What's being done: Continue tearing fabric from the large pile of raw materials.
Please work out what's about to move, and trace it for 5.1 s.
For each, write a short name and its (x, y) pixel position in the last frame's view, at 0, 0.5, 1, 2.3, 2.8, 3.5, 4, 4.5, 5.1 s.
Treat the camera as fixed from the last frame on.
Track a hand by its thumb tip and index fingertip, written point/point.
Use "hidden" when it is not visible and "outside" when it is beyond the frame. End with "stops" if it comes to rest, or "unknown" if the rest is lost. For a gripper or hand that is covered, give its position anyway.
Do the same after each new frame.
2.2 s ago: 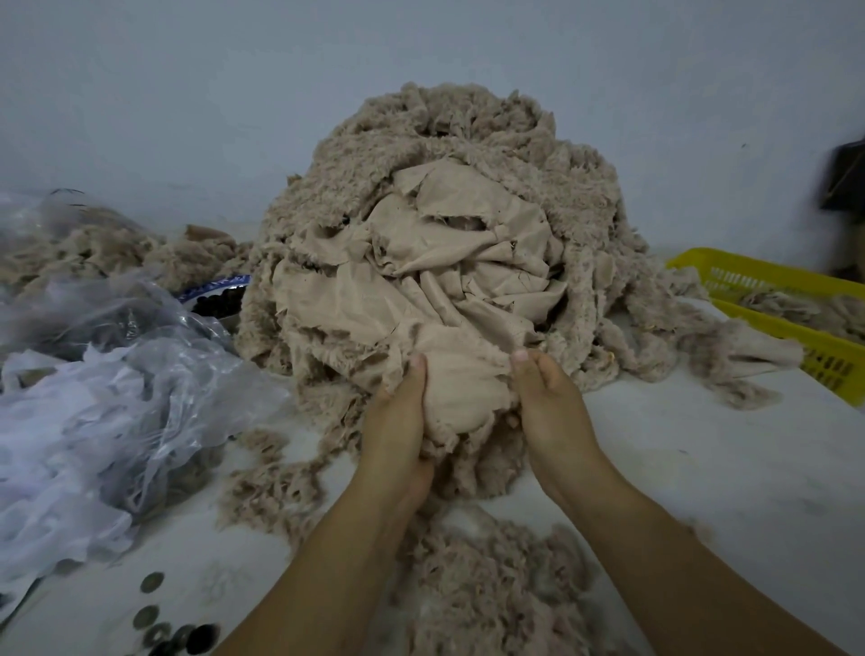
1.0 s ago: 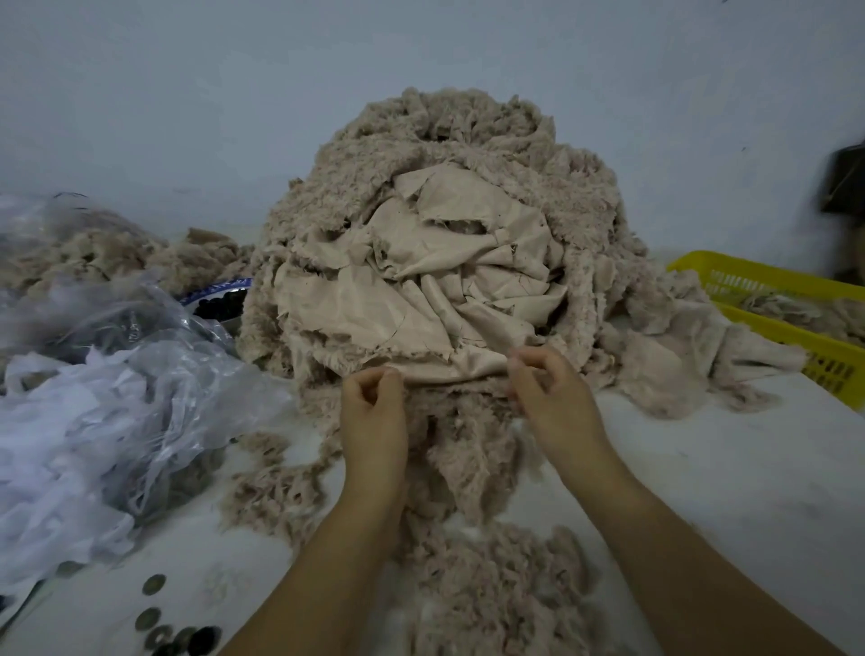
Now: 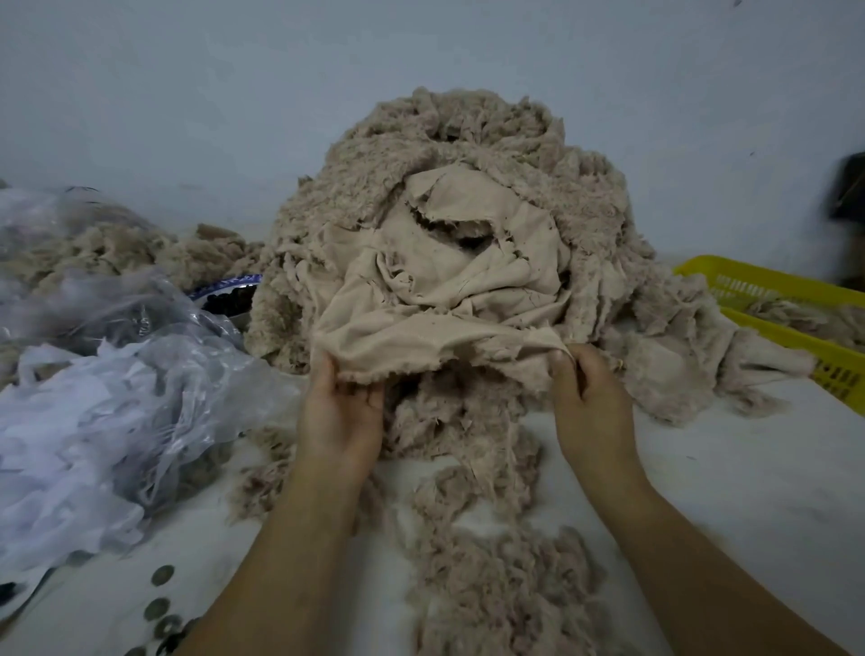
torn beige plush piece: hidden hidden hidden hidden (467, 415) (469, 442) (519, 372) (511, 378) (509, 380)
left hand: (331, 344)/(351, 329) (416, 358)/(436, 353) (473, 416)/(501, 389) (476, 366)/(490, 377) (360, 363)/(363, 359) (395, 347)/(424, 352) (484, 350)/(517, 370) (435, 364)/(435, 371) (495, 374)/(486, 411)
right hand: (555, 353)/(544, 369) (461, 415)/(478, 453) (519, 355)/(482, 356) (483, 359)/(462, 393) (483, 376)/(518, 421) (463, 412)/(500, 440) (533, 340)/(504, 339) (541, 339)/(515, 332) (518, 345)/(499, 343)

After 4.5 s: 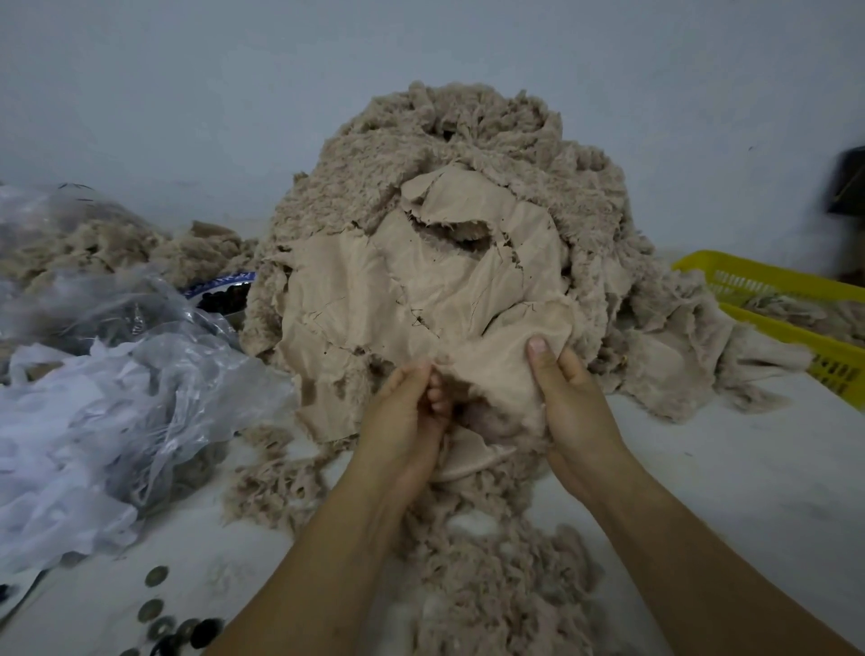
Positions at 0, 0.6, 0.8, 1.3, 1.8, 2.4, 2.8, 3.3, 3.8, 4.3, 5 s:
torn beige plush piece: (507, 375) (505, 377) (459, 374) (455, 378) (445, 425) (371, 398) (443, 412) (472, 397) (462, 406) (426, 437) (403, 382)
left hand: (431, 362)/(431, 369) (491, 371)/(482, 409) (412, 342)/(434, 349) (493, 378)/(473, 376) (465, 382)/(455, 436) (362, 335)/(366, 360) (458, 352)/(483, 372) (511, 407)/(475, 444) (508, 390)/(513, 394) (433, 370)/(423, 384) (432, 381)/(440, 358)
right hand: (538, 336)/(511, 329) (514, 342)/(495, 340) (463, 407)/(469, 435) (537, 383)/(536, 353) (536, 398)/(532, 375) (518, 403)/(534, 350) (473, 378)/(461, 396) (588, 325)/(526, 326) (523, 359)/(501, 355) (563, 361)/(549, 351) (531, 330)/(521, 400)

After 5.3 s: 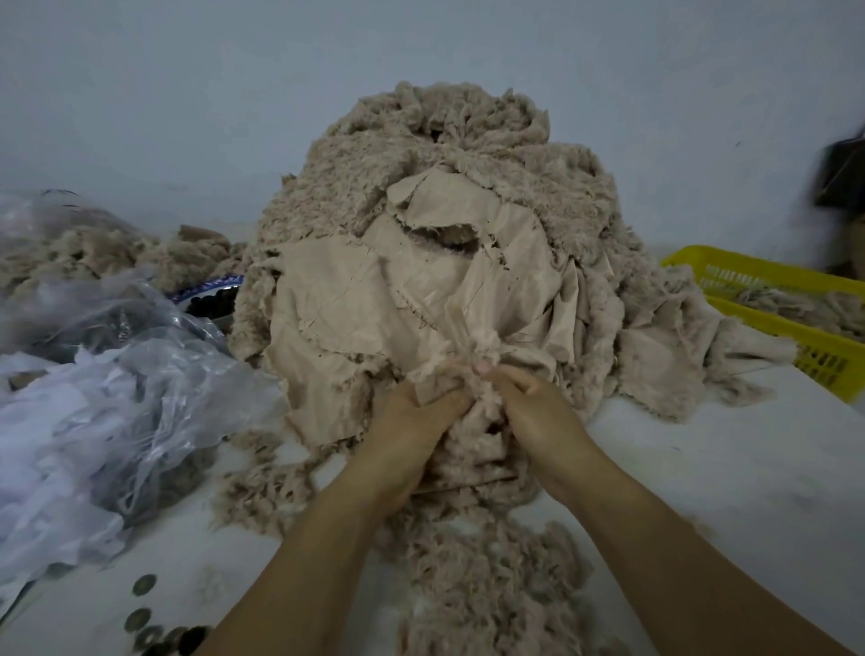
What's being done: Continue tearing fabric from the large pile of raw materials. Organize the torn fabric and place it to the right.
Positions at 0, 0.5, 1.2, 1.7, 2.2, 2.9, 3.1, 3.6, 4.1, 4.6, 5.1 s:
large beige plush fabric sheet: (434, 280) (434, 280) (435, 280) (435, 280) (435, 280) (435, 280) (435, 280) (440, 283) (442, 296) stops
torn beige plush piece: (443, 392) (414, 392) (406, 402) (445, 373) (463, 390) (557, 343) (540, 354) (647, 374) stops
left hand: (475, 386)/(486, 375) (387, 335)/(421, 343) (320, 341)/(352, 338) (410, 355)/(421, 344) (478, 379)/(480, 370) (444, 388)/(466, 383) (462, 388)/(468, 362) (487, 371)/(499, 382) (423, 371)/(432, 393) (389, 371)/(436, 376) (461, 395)/(476, 396)
right hand: (479, 361)/(458, 381) (554, 324)/(507, 340) (519, 406)/(499, 416) (500, 357)/(468, 371) (465, 380)/(456, 369) (541, 341)/(524, 344) (534, 351)/(515, 361) (489, 357)/(481, 342) (501, 391)/(497, 369) (427, 445)/(467, 482) (483, 375)/(465, 391)

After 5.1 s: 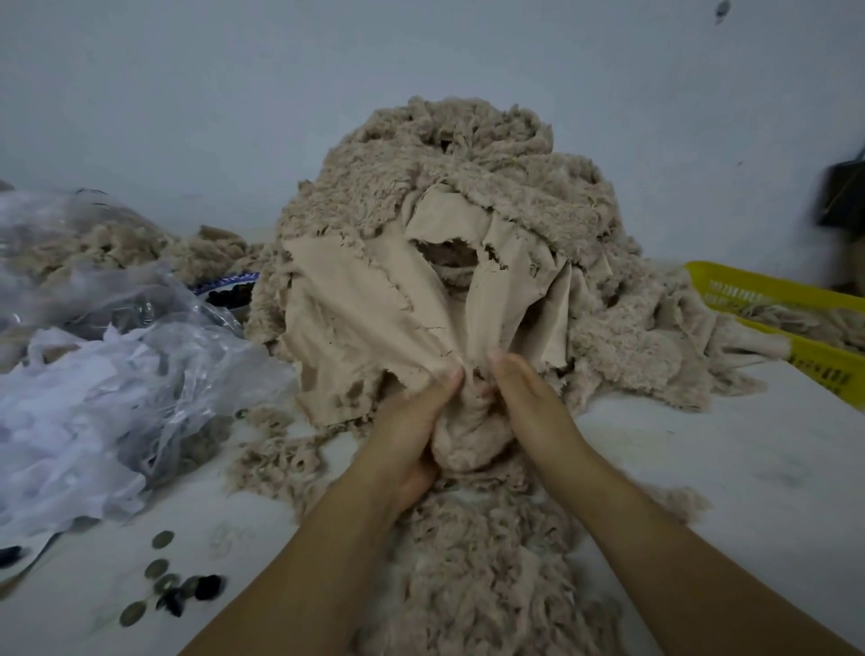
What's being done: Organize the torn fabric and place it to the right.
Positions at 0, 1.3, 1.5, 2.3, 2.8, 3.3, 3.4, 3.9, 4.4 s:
left hand: (465, 370)/(479, 376) (421, 343)/(442, 357) (459, 355)/(483, 358) (329, 355)/(360, 334) (389, 344)/(419, 339) (319, 354)/(358, 329) (341, 342)/(384, 329) (466, 367)/(483, 374) (360, 348)/(366, 349)
right hand: (486, 352)/(468, 370) (532, 365)/(531, 389) (496, 339)/(487, 336) (469, 383)/(485, 422) (462, 398)/(508, 426) (481, 392)/(518, 426) (472, 407)/(510, 434) (448, 375)/(464, 416) (443, 437)/(485, 451)

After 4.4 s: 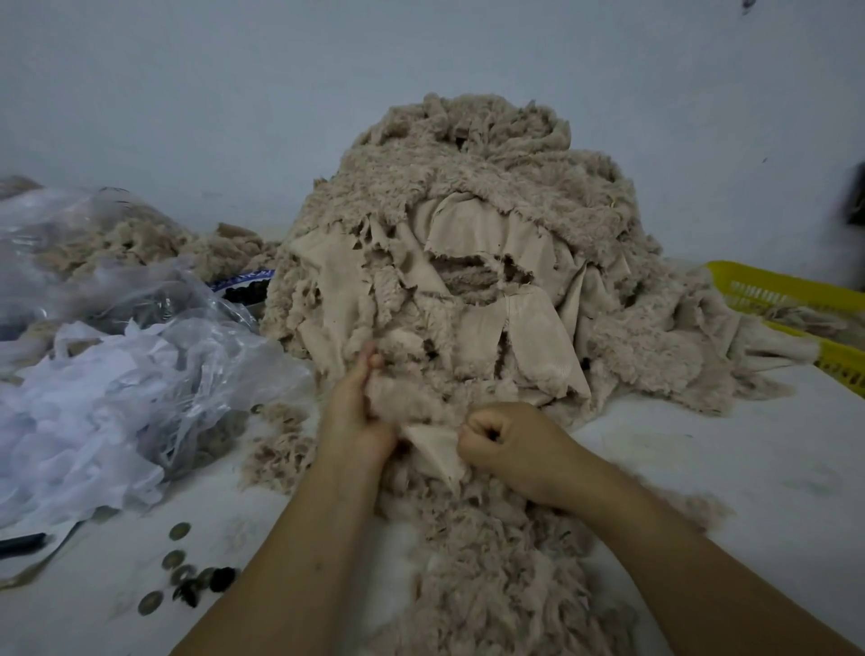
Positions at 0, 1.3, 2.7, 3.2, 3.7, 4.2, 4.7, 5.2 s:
torn beige plush piece: (419, 426) (488, 406) (530, 422) (488, 421) (479, 434) (484, 429) (519, 408) (466, 391)
left hand: (373, 345)/(379, 346) (472, 355)/(496, 374) (536, 371)/(556, 400) (489, 354)/(512, 364) (411, 350)/(440, 340) (417, 347)/(426, 346) (430, 327)/(484, 353) (444, 334)/(471, 337)
right hand: (455, 435)/(497, 450) (521, 357)/(501, 387) (595, 359)/(592, 373) (488, 357)/(479, 371) (475, 378)/(494, 410) (476, 372)/(462, 358) (532, 333)/(506, 340) (508, 344)/(461, 357)

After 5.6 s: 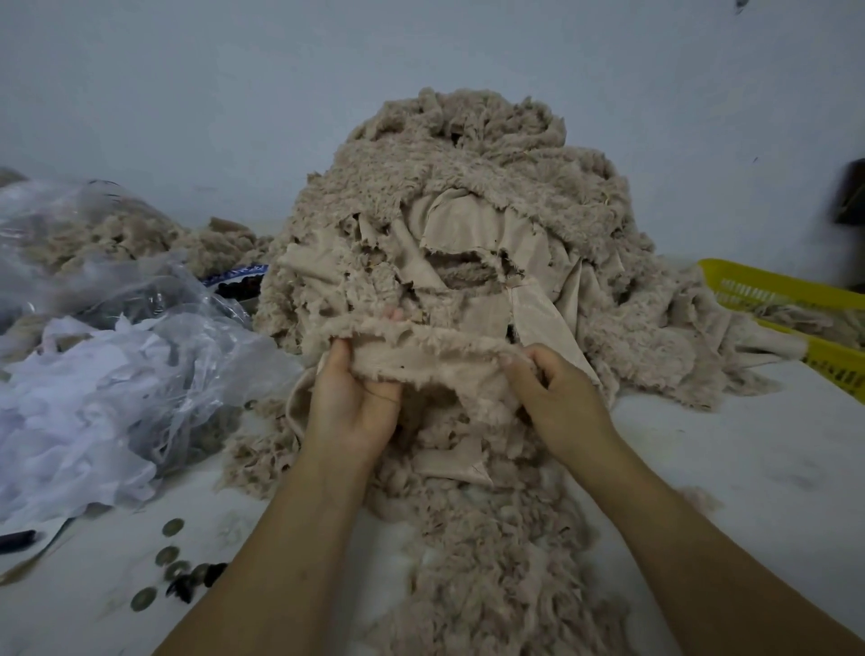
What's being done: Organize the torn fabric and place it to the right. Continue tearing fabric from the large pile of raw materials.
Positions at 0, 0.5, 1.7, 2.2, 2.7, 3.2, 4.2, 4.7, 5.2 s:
torn beige plush piece: (439, 372) (422, 367) (458, 389) (384, 359) (400, 367) (424, 379) (476, 421) (497, 401) (731, 338)
left hand: (346, 327)/(390, 304) (462, 340)/(468, 380) (443, 334)/(487, 344) (425, 355)/(438, 366) (417, 342)/(429, 357) (481, 366)/(483, 388) (483, 342)/(526, 385) (481, 352)/(480, 373) (456, 364)/(470, 363)
right hand: (503, 354)/(526, 389) (479, 366)/(494, 384) (496, 361)/(495, 380) (511, 365)/(508, 373) (453, 392)/(467, 411) (505, 343)/(503, 357) (490, 351)/(451, 358) (538, 313)/(522, 323) (575, 325)/(562, 333)

